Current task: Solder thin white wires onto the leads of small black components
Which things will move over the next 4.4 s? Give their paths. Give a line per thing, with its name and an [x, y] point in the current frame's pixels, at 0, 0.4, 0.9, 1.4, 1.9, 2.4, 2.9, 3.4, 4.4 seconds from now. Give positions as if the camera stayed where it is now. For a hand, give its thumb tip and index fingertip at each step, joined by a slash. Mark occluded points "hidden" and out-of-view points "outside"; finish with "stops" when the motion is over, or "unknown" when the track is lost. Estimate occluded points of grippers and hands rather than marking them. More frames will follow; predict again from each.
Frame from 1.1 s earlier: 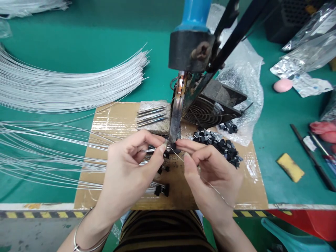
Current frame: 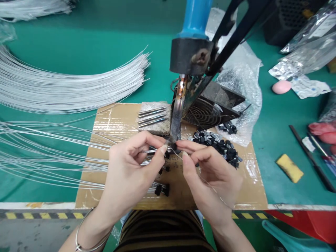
thin silver solder wire: [200, 176] [200, 177] [199, 178] [197, 181] [196, 182] [195, 182] [195, 182] [195, 182] hidden
left hand: [167, 148]/[167, 152] [167, 148]/[167, 152] [166, 149]/[166, 153] [166, 148]/[166, 152] [167, 150]/[167, 153] [166, 151]/[167, 155] [167, 151]/[168, 155] [166, 151]/[167, 155] [121, 111]/[120, 109]
right hand: [183, 158]/[187, 169] [184, 157]/[187, 168] [181, 160]/[184, 168] [181, 160]/[182, 167] [179, 161]/[181, 167] [180, 160]/[181, 166] [179, 158]/[180, 164] [180, 159]/[180, 165] [255, 159]/[230, 168]

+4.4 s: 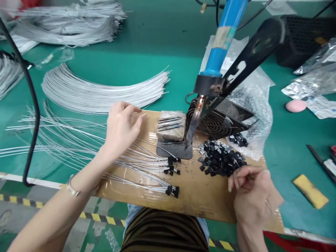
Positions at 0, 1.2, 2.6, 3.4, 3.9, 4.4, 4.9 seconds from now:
thin silver solder wire: hidden [253, 194] [212, 189] [211, 175] [211, 183] [210, 180] [211, 179]
pair of thin white wires: hidden [130, 110] [163, 173] [166, 168] stops
left hand: [144, 116]/[143, 114] [136, 108]/[136, 111] [162, 170]/[157, 180] [179, 167]/[175, 173] [179, 167]/[178, 175] [179, 168]/[177, 176] [179, 168]/[177, 178]
right hand: [264, 169]/[240, 177] [244, 172]/[228, 175] [181, 177]/[184, 186] [215, 163]/[190, 167] [186, 170]/[182, 168] [186, 171]/[184, 171] [189, 169]/[185, 172]

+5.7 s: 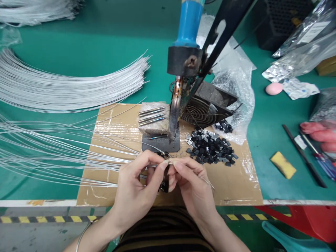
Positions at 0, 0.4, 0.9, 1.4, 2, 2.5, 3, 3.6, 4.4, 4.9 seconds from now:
thin silver solder wire: [201, 178] [202, 178] [200, 174] [200, 175] [201, 175] [202, 175] [202, 175] [203, 179] [217, 186] [221, 171]
left hand: [163, 164]/[165, 171] [164, 161]/[166, 168] [165, 163]/[167, 168] [163, 166]/[165, 171] [165, 166]/[166, 172] [165, 164]/[166, 170] [165, 166]/[167, 170] [165, 165]/[167, 167] [164, 161]/[167, 162] [165, 160]/[165, 162]
right hand: [176, 162]/[171, 165] [178, 161]/[172, 163] [174, 163]/[171, 163] [175, 166]/[173, 169] [176, 166]/[174, 171] [176, 164]/[174, 169] [176, 163]/[174, 168] [175, 163]/[173, 164] [190, 152]/[190, 150] [192, 157]/[190, 151]

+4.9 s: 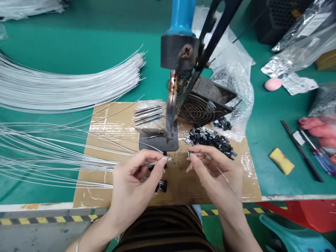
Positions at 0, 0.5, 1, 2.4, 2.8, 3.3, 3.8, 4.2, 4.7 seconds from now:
thin silver solder wire: [219, 170] [206, 173] [204, 176] [199, 172] [199, 169] [200, 170] [199, 171] [197, 171] [196, 172]
pair of thin white wires: [152, 162] [151, 165] [152, 164] [149, 149] stops
small black component: [190, 154] [172, 161] [171, 161] [167, 147] stops
left hand: [162, 160]/[163, 162] [165, 162]/[165, 166] [166, 162]/[167, 166] [163, 146]/[161, 151] [163, 144]/[162, 147] stops
right hand: [190, 156]/[188, 150] [175, 161]/[172, 156] [176, 161]/[172, 157] [181, 154]/[185, 165] [179, 152]/[185, 165] [178, 152]/[184, 164] stops

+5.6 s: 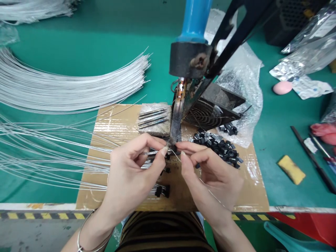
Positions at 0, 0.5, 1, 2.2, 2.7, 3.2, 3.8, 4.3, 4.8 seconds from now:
thin silver solder wire: [201, 180] [200, 180] [200, 182] [198, 180] [197, 183] [196, 184] [195, 184] [195, 185] [203, 180]
pair of thin white wires: [151, 153] [151, 153] [151, 152] [152, 154] [152, 154] [152, 155] [152, 155] [152, 155] [147, 158]
left hand: [166, 150]/[167, 154] [166, 151]/[166, 154] [166, 151]/[166, 154] [164, 151]/[165, 153] [164, 151]/[167, 155] [165, 152]/[167, 156] [164, 152]/[167, 155] [164, 152]/[167, 157] [155, 158]/[158, 160]
right hand: [181, 159]/[185, 171] [180, 160]/[184, 171] [180, 159]/[183, 171] [180, 159]/[182, 169] [180, 160]/[181, 169] [180, 159]/[180, 168] [180, 158]/[179, 167] [180, 158]/[179, 168] [223, 152]/[216, 160]

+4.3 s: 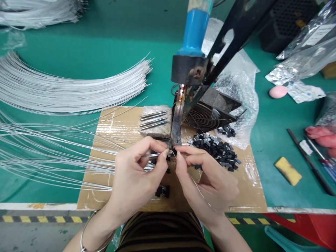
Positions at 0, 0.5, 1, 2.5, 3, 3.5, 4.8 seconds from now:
thin silver solder wire: [195, 183] [202, 179] hidden [256, 189] [209, 196] [206, 193] [207, 188]
pair of thin white wires: hidden hidden hidden hidden [155, 174] [157, 167] [173, 174]
left hand: [165, 152]/[168, 157] [156, 158]/[159, 160] [131, 142]/[132, 139] unknown
right hand: [180, 159]/[179, 167] [221, 152]/[215, 160] [279, 169]/[240, 165] [265, 184]/[237, 191] [175, 177]/[176, 187] [172, 176]/[175, 185] [177, 173]/[181, 183]

